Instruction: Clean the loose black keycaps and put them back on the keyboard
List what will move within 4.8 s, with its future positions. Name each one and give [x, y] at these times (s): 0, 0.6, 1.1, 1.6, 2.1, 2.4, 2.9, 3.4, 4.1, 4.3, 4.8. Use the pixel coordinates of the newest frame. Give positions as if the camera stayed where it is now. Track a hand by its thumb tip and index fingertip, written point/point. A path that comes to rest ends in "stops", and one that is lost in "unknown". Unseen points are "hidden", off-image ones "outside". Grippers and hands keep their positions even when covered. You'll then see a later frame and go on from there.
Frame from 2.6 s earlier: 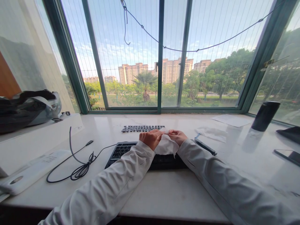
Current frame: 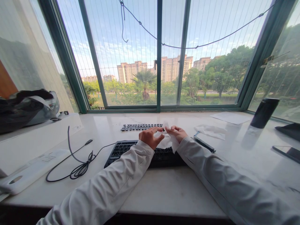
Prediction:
white cleaning wipe: [168, 139] [165, 142] [165, 143] [166, 141] [171, 139] [170, 141] [174, 148] [168, 139] [162, 150] stops
black keycap: [164, 130] [162, 129] [162, 130] [163, 131] [162, 131] [162, 131] [160, 132] [157, 142] [154, 152] stops
left hand: [164, 134]/[163, 130] [163, 131]/[163, 128] [166, 134]/[164, 131] [163, 134]/[163, 128] [162, 133]/[162, 129] [163, 133]/[162, 129] [163, 135]/[160, 131] [157, 143]/[157, 141] [154, 152]/[153, 151] stops
right hand: [166, 128]/[173, 131] [165, 130]/[168, 130] [165, 130]/[174, 132] [166, 128]/[174, 130] [167, 129]/[167, 130] [163, 130]/[163, 132] [161, 135]/[162, 132] [158, 142]/[158, 139] [155, 154]/[155, 150] stops

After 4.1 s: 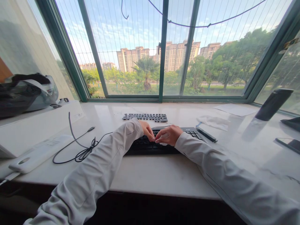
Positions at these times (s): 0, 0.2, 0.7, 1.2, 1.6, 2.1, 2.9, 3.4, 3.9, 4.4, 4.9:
white cleaning wipe: [164, 139] [164, 139] [164, 140] [163, 140] hidden hidden hidden [175, 118] [168, 130] [170, 131] [172, 130]
left hand: [156, 140]/[155, 139] [156, 140]/[154, 140] [156, 141]/[154, 140] [155, 143]/[151, 137] [155, 144]/[152, 138] [151, 126]/[147, 124] [157, 122]/[155, 122] [158, 118]/[156, 119] [167, 120]/[165, 121] [166, 120]/[166, 121] [167, 120]/[165, 119]
right hand: [156, 142]/[156, 138] [156, 142]/[156, 139] [156, 143]/[157, 140] [156, 143]/[157, 141] [156, 143]/[156, 142] [155, 140]/[156, 139] [169, 122]/[170, 124] [178, 117]/[175, 112] [170, 115]/[166, 114] [168, 119]/[166, 114] [169, 116]/[167, 117]

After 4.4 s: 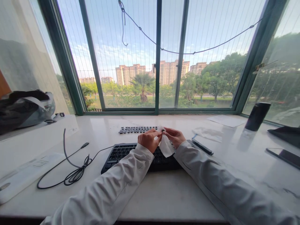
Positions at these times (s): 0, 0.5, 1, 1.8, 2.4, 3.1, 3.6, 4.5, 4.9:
white cleaning wipe: [166, 145] [168, 144] [164, 144] [168, 138] [163, 145] [164, 145] [164, 144] stops
left hand: [162, 134]/[161, 135] [163, 134]/[160, 132] [162, 135]/[161, 129] [163, 134]/[162, 130] [161, 135]/[162, 127] [161, 134]/[161, 127] [162, 132]/[160, 126] [160, 134]/[160, 131] [161, 137]/[159, 131]
right hand: [163, 133]/[161, 128] [164, 130]/[163, 131] [164, 129]/[163, 130] [169, 125]/[165, 128] [162, 133]/[159, 131] [163, 132]/[159, 131] unknown

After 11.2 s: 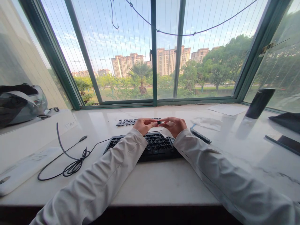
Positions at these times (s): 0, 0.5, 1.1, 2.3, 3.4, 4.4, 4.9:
white cleaning wipe: [166, 133] [165, 145] [166, 147] [166, 148] [165, 149] [164, 149] [166, 142]
black keycap: [159, 122] [153, 140] [153, 146] [153, 148] [154, 147] hidden hidden
left hand: [159, 122]/[159, 121] [155, 141]/[152, 142] [156, 146]/[152, 146] [154, 148]/[153, 146] [154, 149]/[150, 144] [152, 143]/[146, 138] [150, 127]/[149, 126]
right hand: [160, 124]/[160, 121] [154, 144]/[154, 141] [155, 147]/[155, 145] [155, 148]/[155, 145] [154, 147]/[156, 146] [154, 147]/[154, 145] [171, 127]/[167, 121]

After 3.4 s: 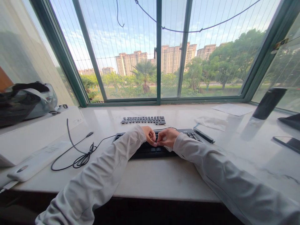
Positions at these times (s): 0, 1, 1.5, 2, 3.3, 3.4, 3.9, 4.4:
white cleaning wipe: [168, 147] [167, 147] [168, 140] [170, 134] [175, 124] [176, 123] [170, 131] hidden
left hand: [157, 146]/[153, 141] [155, 141]/[149, 136] [153, 125]/[152, 124] [156, 123]/[154, 124] [168, 124]/[168, 123] [168, 125]/[167, 124] [165, 124]/[163, 126] [164, 123]/[161, 126]
right hand: [157, 144]/[158, 143] [157, 144]/[156, 142] [174, 126]/[170, 119] [172, 123]/[175, 121] unknown

